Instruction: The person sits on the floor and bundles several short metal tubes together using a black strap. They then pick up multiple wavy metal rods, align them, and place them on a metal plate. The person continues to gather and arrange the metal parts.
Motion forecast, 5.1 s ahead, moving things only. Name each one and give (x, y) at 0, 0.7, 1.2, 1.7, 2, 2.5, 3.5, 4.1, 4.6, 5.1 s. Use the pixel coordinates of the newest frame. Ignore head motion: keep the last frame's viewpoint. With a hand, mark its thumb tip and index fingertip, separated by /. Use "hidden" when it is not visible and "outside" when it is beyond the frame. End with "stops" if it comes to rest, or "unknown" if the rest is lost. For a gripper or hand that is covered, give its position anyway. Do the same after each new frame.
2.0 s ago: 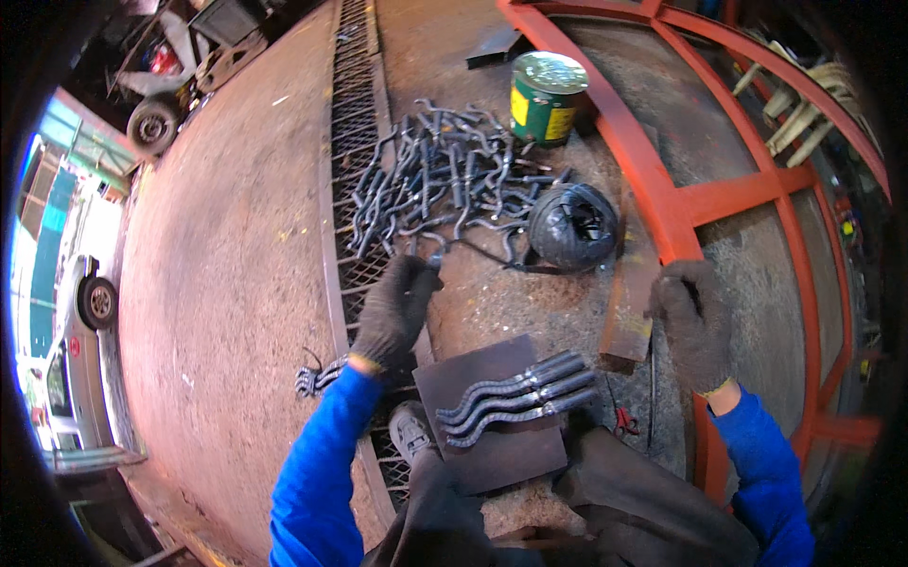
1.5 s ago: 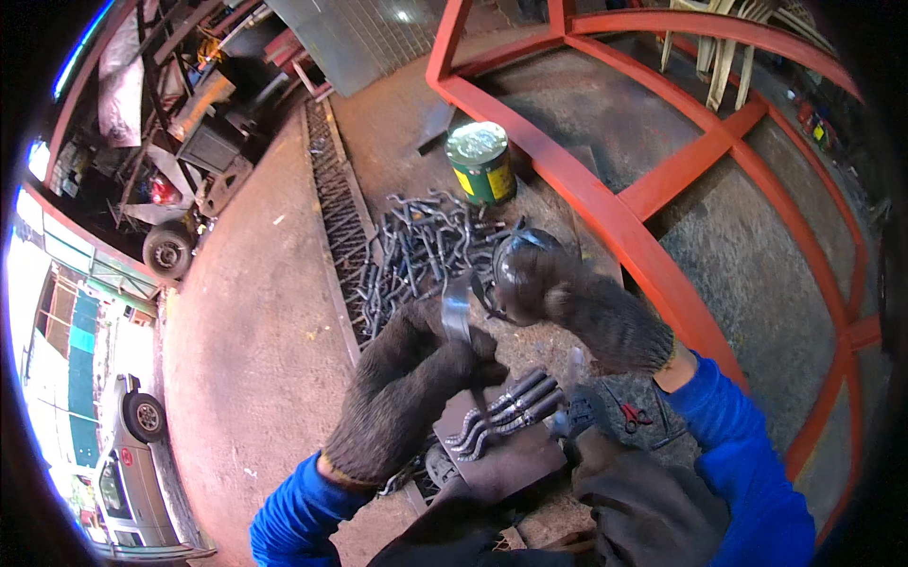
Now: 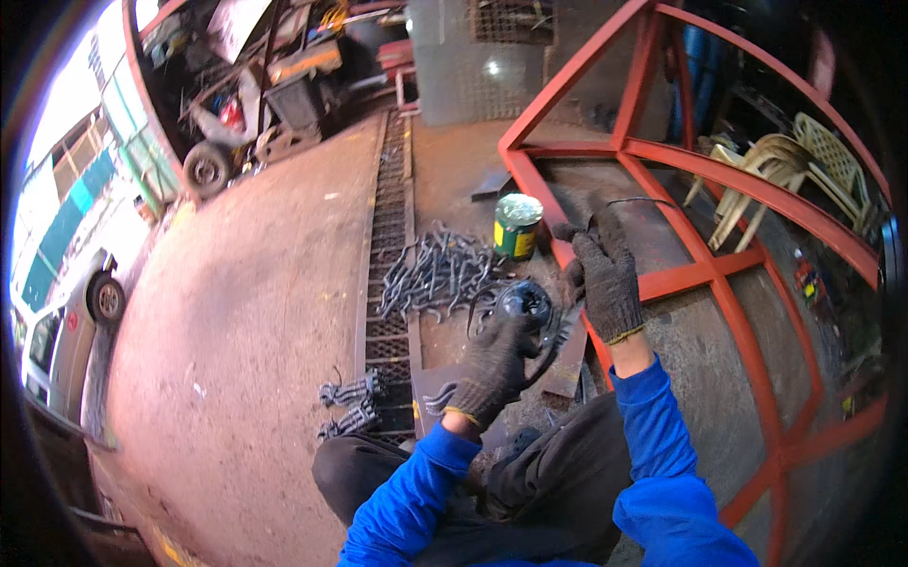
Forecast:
black plastic strap: (562, 335) (510, 334) (473, 321) (512, 329) (518, 328) (504, 328) (458, 317) (462, 319) (452, 318) (432, 328)
left hand: (533, 344)/(533, 319) (499, 332)/(501, 336) (469, 330)/(481, 329) (507, 351)/(510, 345) (508, 352)/(503, 338) (500, 340)/(504, 338) (454, 332)/(459, 330) (453, 324)/(457, 325) (434, 333)/(431, 317) (408, 334)/(401, 315)
right hand: (580, 239)/(591, 204) (539, 318)/(538, 299) (521, 285)/(514, 260) (530, 274)/(520, 256) (519, 292)/(506, 280) (507, 313)/(498, 279) (486, 336)/(487, 320) (495, 354)/(489, 337) (490, 358)/(470, 345) (501, 373)/(490, 353)

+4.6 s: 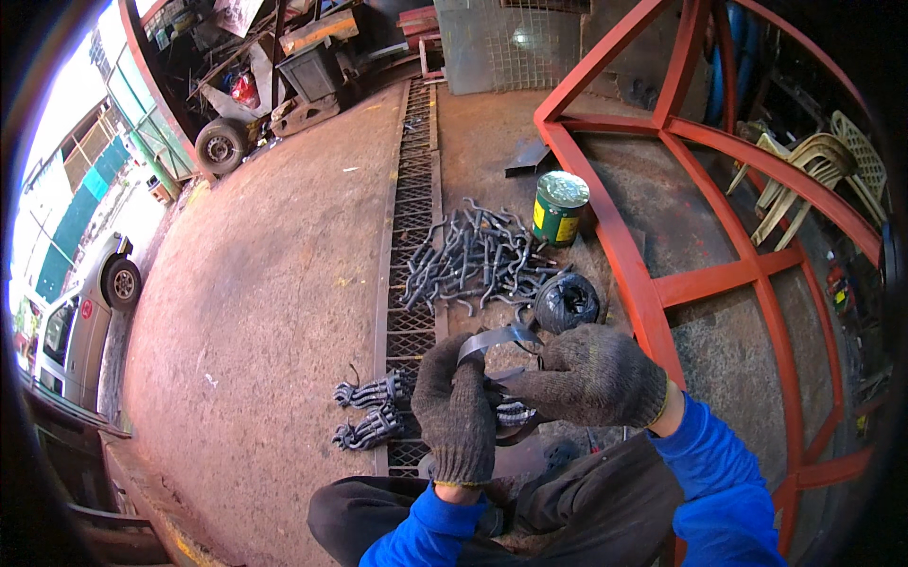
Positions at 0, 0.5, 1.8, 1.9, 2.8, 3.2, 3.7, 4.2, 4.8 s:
black plastic strap: (494, 340) (467, 353) (542, 347) (539, 348) (517, 363) (519, 342) (530, 361) (530, 355) (527, 347)
left hand: (468, 356)/(465, 333) (435, 356)/(426, 328) (516, 368)/(502, 348) (518, 368)/(505, 349) (491, 359)/(486, 351) (497, 367)/(503, 355) (507, 380)/(510, 368) (492, 394)/(509, 374) (489, 402)/(496, 389)
right hand: (541, 395)/(518, 382) (553, 417)/(544, 394) (544, 328)/(534, 317) (539, 340)/(529, 327) (526, 366)/(507, 330) (540, 335)/(524, 311) (524, 367)/(512, 342) (540, 330)/(528, 313) (547, 325)/(532, 308)

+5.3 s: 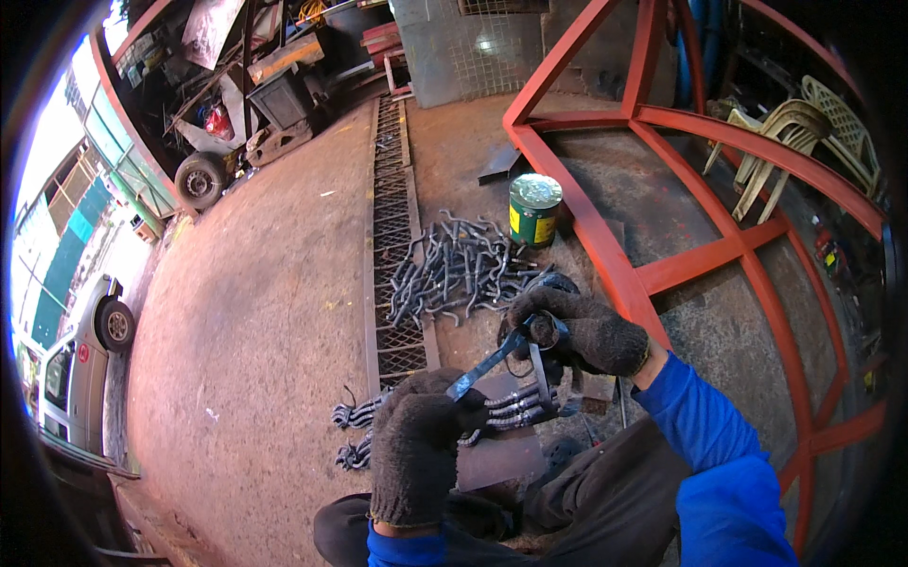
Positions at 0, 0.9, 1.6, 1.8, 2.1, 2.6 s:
black plastic strap: (499, 356) (530, 384) (532, 363) (525, 364) (513, 361) (513, 361)
left hand: (472, 411)/(464, 386) (515, 405)/(501, 399) (500, 389)/(507, 383) (504, 398)/(508, 387) (499, 393)/(505, 375) (514, 394)/(511, 364)
right hand: (530, 325)/(512, 314) (523, 389)/(499, 363) (530, 361)/(504, 342) (540, 356)/(503, 343) (533, 356)/(501, 332) (526, 342)/(511, 311)

